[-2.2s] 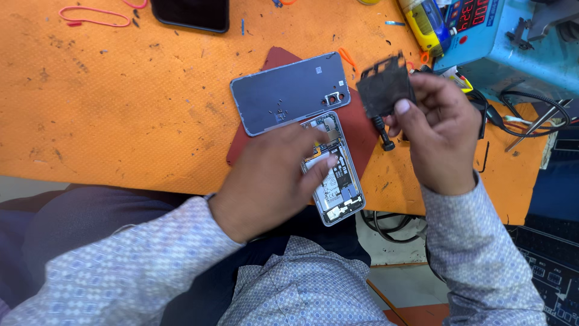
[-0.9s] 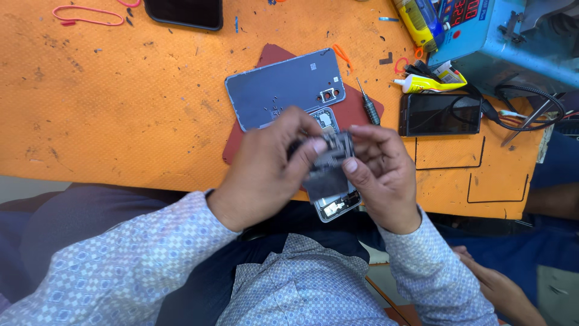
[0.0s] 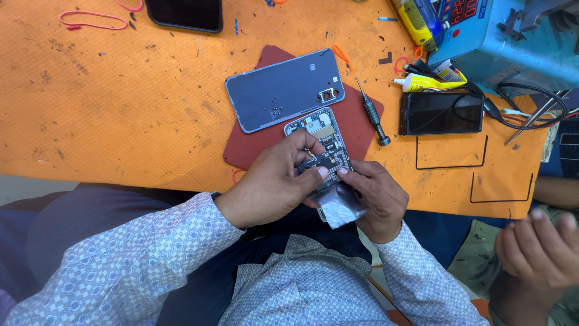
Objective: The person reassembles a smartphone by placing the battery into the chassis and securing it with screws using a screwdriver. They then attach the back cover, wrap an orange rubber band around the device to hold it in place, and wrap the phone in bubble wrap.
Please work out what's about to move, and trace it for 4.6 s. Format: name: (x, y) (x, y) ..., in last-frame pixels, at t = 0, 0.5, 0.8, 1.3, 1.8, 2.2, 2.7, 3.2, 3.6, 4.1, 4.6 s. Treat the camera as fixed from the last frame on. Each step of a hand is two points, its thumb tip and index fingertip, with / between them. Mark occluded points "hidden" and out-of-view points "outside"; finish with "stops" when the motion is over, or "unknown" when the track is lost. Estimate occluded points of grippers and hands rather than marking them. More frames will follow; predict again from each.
black inner cover plate with foil sheet: (333, 185) (341, 176) (333, 170) (336, 183) (308, 200) (306, 216) (305, 217) (305, 218) (301, 216) stops
left hand: (327, 171)/(325, 158) (324, 166)/(314, 152) (266, 135)/(260, 85) (265, 126)/(251, 78) (299, 212)/(305, 194) (291, 229)/(319, 175) (287, 227)/(322, 173) (288, 231)/(321, 182) (287, 223)/(318, 168) (284, 223)/(319, 164) (282, 222)/(318, 166)
right hand: (330, 195)/(343, 168) (335, 183)/(347, 160) (336, 176)/(341, 157) (339, 191)/(345, 168) (341, 172)/(346, 158) (316, 155)/(318, 145) (318, 157)/(323, 148) (324, 177)/(309, 165) (338, 149)/(341, 139) (335, 148)/(331, 135) (333, 150)/(333, 139)

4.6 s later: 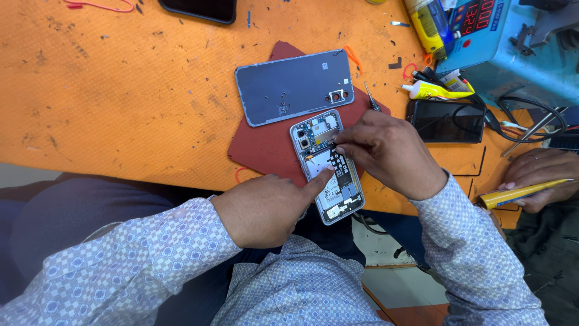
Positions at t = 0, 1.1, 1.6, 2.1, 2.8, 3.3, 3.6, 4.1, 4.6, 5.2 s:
left hand: (284, 222)/(324, 167) (285, 219)/(314, 177) (286, 219)/(312, 181) (286, 218)/(313, 182) (286, 219)/(313, 179) (284, 220)/(313, 181) (283, 221)/(312, 182) (285, 221)/(313, 182) (288, 219)/(320, 175) (287, 220)/(321, 171)
right hand: (340, 152)/(340, 140) (363, 165)/(352, 156) (344, 148)/(346, 138) (343, 148)/(344, 137) (353, 151)/(348, 139) (349, 156)/(339, 136) (346, 152)/(343, 136) (349, 154)/(343, 138) (349, 152)/(342, 134) (336, 169)/(331, 142)

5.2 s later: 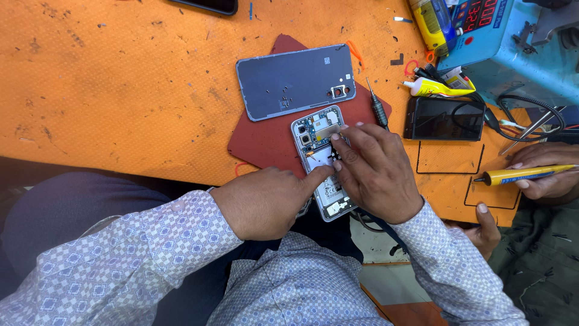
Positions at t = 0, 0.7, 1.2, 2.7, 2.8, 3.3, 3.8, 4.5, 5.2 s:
black inner cover plate with foil sheet: (304, 207) (304, 206) (303, 224) (301, 219) (301, 220) (302, 218) (304, 222) (323, 214) (337, 187)
left hand: (289, 216)/(323, 167) (292, 213)/(324, 168) (289, 231)/(319, 208) (283, 226)/(303, 199) (283, 226)/(303, 197) (284, 224)/(301, 200) (288, 231)/(302, 206) (312, 225)/(325, 196) (330, 174)/(329, 158)
right hand: (338, 165)/(335, 138) (340, 162)/(338, 137) (324, 183)/(313, 169) (333, 163)/(324, 145) (334, 164)/(324, 143) (333, 167)/(322, 144) (331, 166)/(319, 143) (349, 165)/(337, 145) (336, 193)/(343, 169)

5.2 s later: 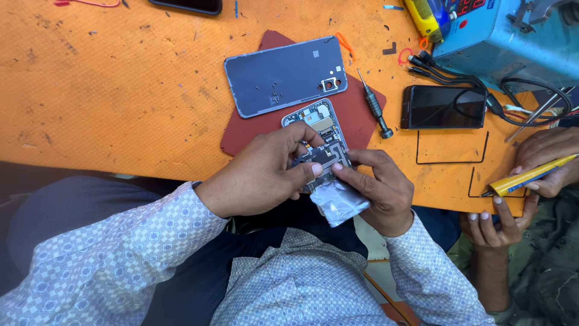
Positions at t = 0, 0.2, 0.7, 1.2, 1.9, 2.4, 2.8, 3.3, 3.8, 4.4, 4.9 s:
black inner cover plate with foil sheet: (330, 181) (330, 174) (323, 133) (314, 132) (315, 133) (311, 137) stops
left hand: (321, 169)/(320, 152) (323, 165)/(320, 152) (269, 124)/(265, 116) (288, 146)/(274, 123) (285, 138)/(278, 119) (273, 154)/(276, 143) (271, 174)/(278, 143) (271, 176)/(273, 153) (262, 181)/(281, 144) (264, 181)/(272, 154) (260, 184)/(282, 140)
right hand: (331, 188)/(335, 163) (332, 184)/(336, 156) (344, 140)/(336, 122) (342, 143)/(325, 121) (342, 141)/(322, 120) (329, 165)/(317, 127) (325, 171)/(314, 131) (316, 183)/(319, 135) (312, 175)/(319, 128) (306, 171)/(317, 126) (306, 172)/(318, 127)

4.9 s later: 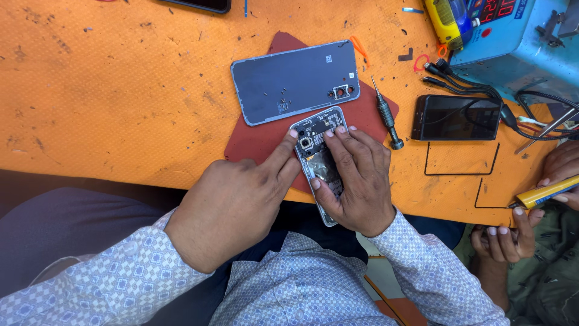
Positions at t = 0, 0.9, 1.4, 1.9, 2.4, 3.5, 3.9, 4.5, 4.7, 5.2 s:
black inner cover plate with foil sheet: (320, 149) (334, 153) (340, 155) (342, 152) (344, 147) (334, 148) (336, 153) (350, 144) (347, 141) (348, 127)
open smartphone chassis: (325, 166) (333, 167) (338, 168) (338, 168) (339, 166) (334, 170) (334, 172) (339, 165) (338, 164) (340, 158)
left hand: (270, 193)/(293, 148) (310, 183)/(304, 150) (314, 169)/(313, 134) (310, 172)/(309, 134) (314, 176)/(314, 129) (314, 177)/(319, 132) (323, 174)/(326, 122) (327, 169)/(325, 151) (322, 181)/(328, 151) (321, 184)/(331, 145)
right hand: (315, 179)/(330, 135) (316, 204)/(341, 160) (340, 188)/(356, 163) (341, 190)/(351, 166) (335, 183)/(356, 152) (348, 160)/(349, 144) (356, 170)/(352, 147) (357, 172)/(354, 155) (355, 159)/(355, 149) (342, 162)/(350, 133)

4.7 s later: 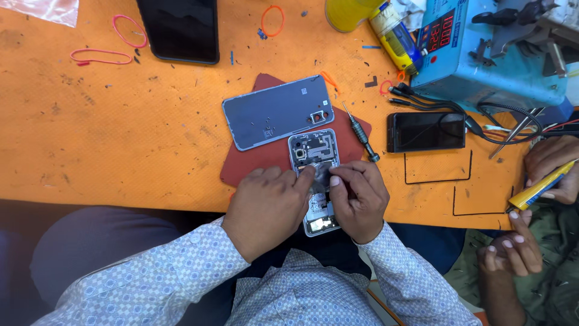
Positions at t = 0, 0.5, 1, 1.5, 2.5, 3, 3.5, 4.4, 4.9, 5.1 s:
black inner cover plate with foil sheet: (316, 161) (315, 149) (314, 144) (314, 146) (305, 152) stops
precision screwdriver: (360, 133) (360, 133) (360, 133) (360, 133) (391, 147) (394, 129) (310, 98) (379, 157) stops
left hand: (306, 199)/(309, 171) (306, 202)/(312, 166) (301, 198)/(307, 158) (300, 197)/(309, 158) (325, 197)/(314, 157) (324, 200)/(318, 158) (325, 204)/(318, 169) (328, 169)/(318, 157) (317, 170)/(320, 157) (314, 172)/(319, 156)
right hand: (336, 177)/(336, 168) (325, 181)/(328, 154) (319, 183)/(321, 154) (329, 176)/(331, 148) (401, 158)/(403, 149) (377, 129)/(411, 108) (293, 101)/(318, 69) (376, 153)/(404, 135) (377, 153)/(404, 136) (382, 151)/(409, 135)

